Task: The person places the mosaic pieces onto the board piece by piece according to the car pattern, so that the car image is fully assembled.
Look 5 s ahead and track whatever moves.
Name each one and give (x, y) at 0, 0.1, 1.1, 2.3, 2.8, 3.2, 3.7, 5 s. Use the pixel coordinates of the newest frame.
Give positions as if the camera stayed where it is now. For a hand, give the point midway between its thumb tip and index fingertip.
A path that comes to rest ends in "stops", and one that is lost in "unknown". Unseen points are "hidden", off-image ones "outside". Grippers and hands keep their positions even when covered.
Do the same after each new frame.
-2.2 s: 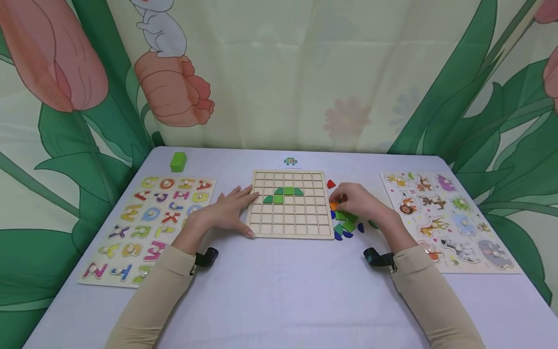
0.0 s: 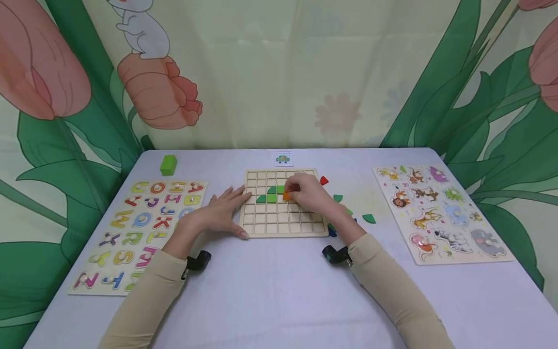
red quarter-circle mosaic tile: (323, 180) (323, 180) (323, 180) hidden (323, 181) (324, 186) (324, 186) (297, 195)
right hand: (290, 194) (288, 193) (285, 197) (317, 183) (325, 181) (326, 186) (327, 189) (301, 193)

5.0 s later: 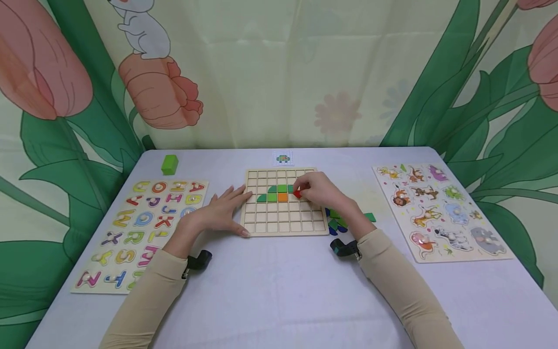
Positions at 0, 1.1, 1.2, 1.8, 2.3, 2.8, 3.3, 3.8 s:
right hand: (301, 192) (295, 195) (296, 195) (296, 196) (305, 199) (326, 201) (344, 208) (367, 214)

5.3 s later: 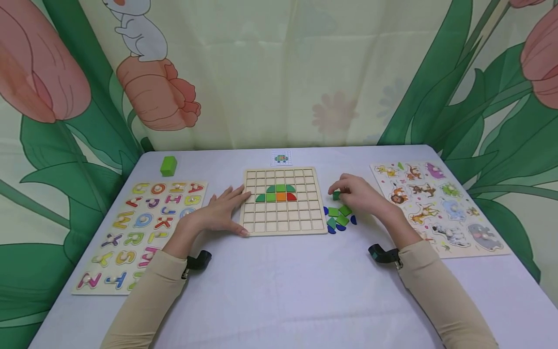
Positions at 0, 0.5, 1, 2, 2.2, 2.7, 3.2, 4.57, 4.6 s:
dark green quarter-circle mosaic tile: (337, 195) (326, 191) (309, 192) (301, 197) stops
dark green quarter-circle mosaic tile: (336, 196) (336, 196) (336, 196) (336, 196) (336, 196) (333, 194) (333, 195) (262, 206) (262, 206)
right hand: (338, 195) (327, 191) (310, 191) (315, 192) (325, 188) (337, 196) (337, 197) (262, 203) (262, 204)

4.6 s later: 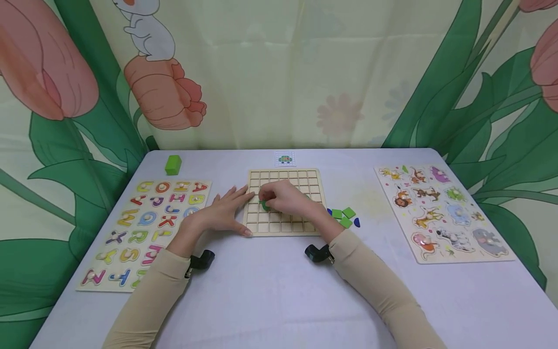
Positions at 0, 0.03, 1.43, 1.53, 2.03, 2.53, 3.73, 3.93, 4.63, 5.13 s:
light green square mosaic tile: (337, 213) (337, 213) hidden hidden hidden (338, 214) (313, 207) (299, 207) (274, 206) (274, 206)
right hand: (266, 204) (265, 204) (287, 205) (291, 205) (323, 207) (340, 216) (315, 206) (301, 205) (277, 205) (280, 208)

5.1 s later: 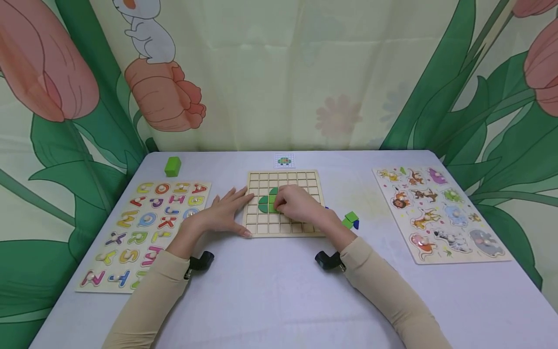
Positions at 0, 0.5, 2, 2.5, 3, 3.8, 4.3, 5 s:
light green square mosaic tile: (350, 217) hidden (355, 218) (355, 218) (327, 208) (288, 205) (284, 208) (284, 208)
right hand: (279, 209) (303, 207) (355, 219) (356, 218) (329, 207) (291, 204) (287, 204) (306, 206)

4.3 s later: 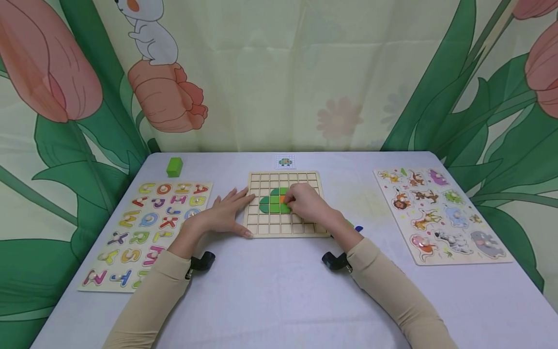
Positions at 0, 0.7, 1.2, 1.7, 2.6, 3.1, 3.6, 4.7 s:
light green square mosaic tile: (347, 225) (347, 225) (347, 225) (347, 225) (323, 210) (310, 209) (297, 205) (296, 208)
right hand: (288, 205) (306, 207) (327, 216) (347, 229) (326, 212) (314, 208) (301, 203) (314, 204)

